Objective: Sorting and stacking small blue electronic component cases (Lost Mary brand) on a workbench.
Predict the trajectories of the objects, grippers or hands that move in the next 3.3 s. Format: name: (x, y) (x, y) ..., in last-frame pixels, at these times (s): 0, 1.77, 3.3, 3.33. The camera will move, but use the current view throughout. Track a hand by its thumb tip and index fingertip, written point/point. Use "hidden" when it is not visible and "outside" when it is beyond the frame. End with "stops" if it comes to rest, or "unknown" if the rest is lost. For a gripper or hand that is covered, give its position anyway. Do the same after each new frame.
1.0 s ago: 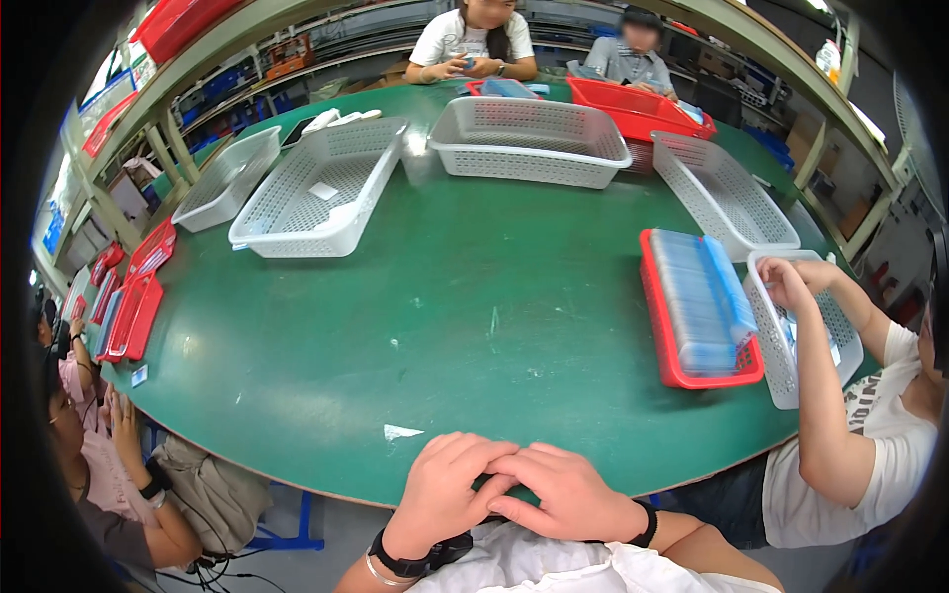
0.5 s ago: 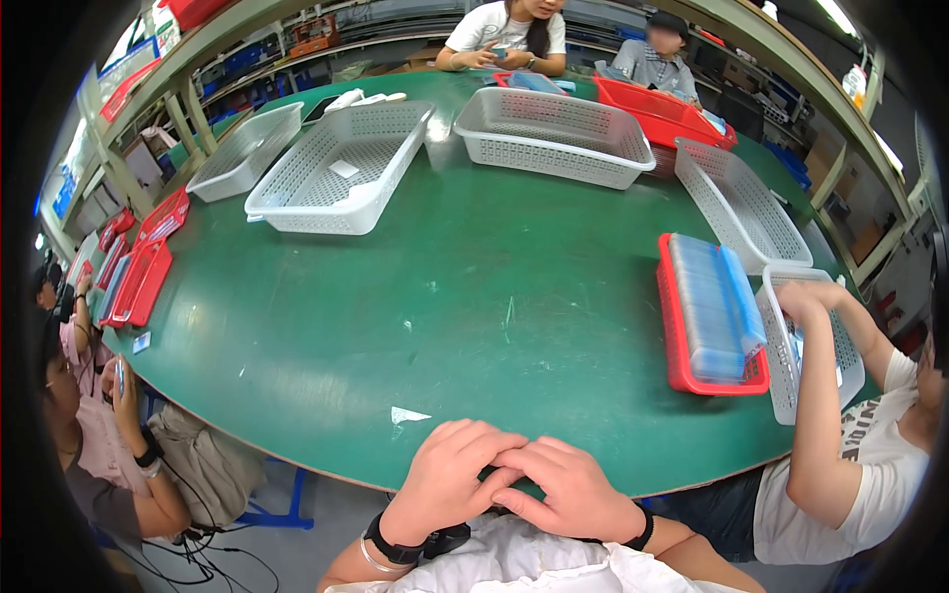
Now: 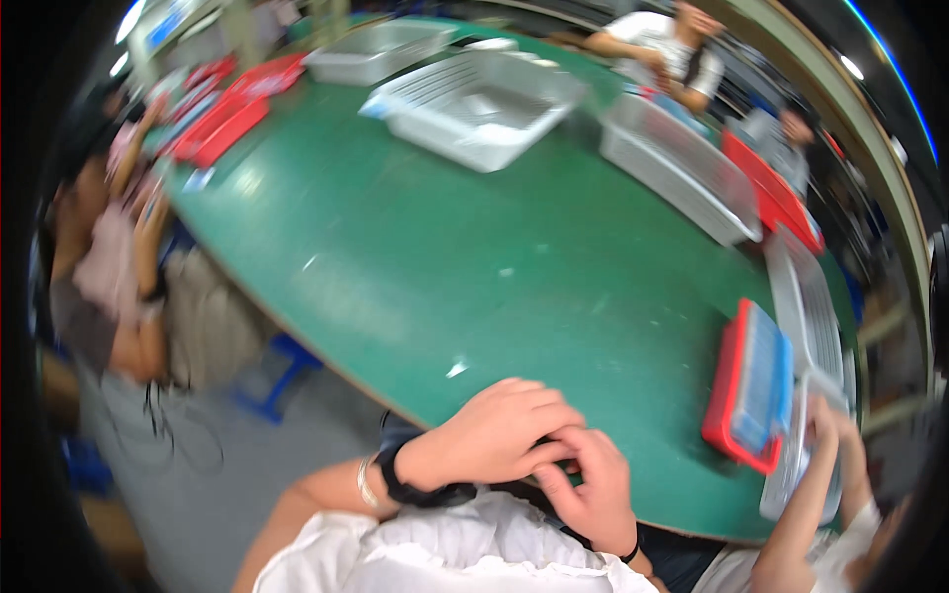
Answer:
left hand: (568, 437)/(571, 419) (560, 448)/(570, 421) (428, 438)/(441, 425) (411, 434)/(421, 421)
right hand: (536, 468)/(553, 432) (551, 468)/(561, 433) (639, 463)/(618, 455) (642, 466)/(619, 457)

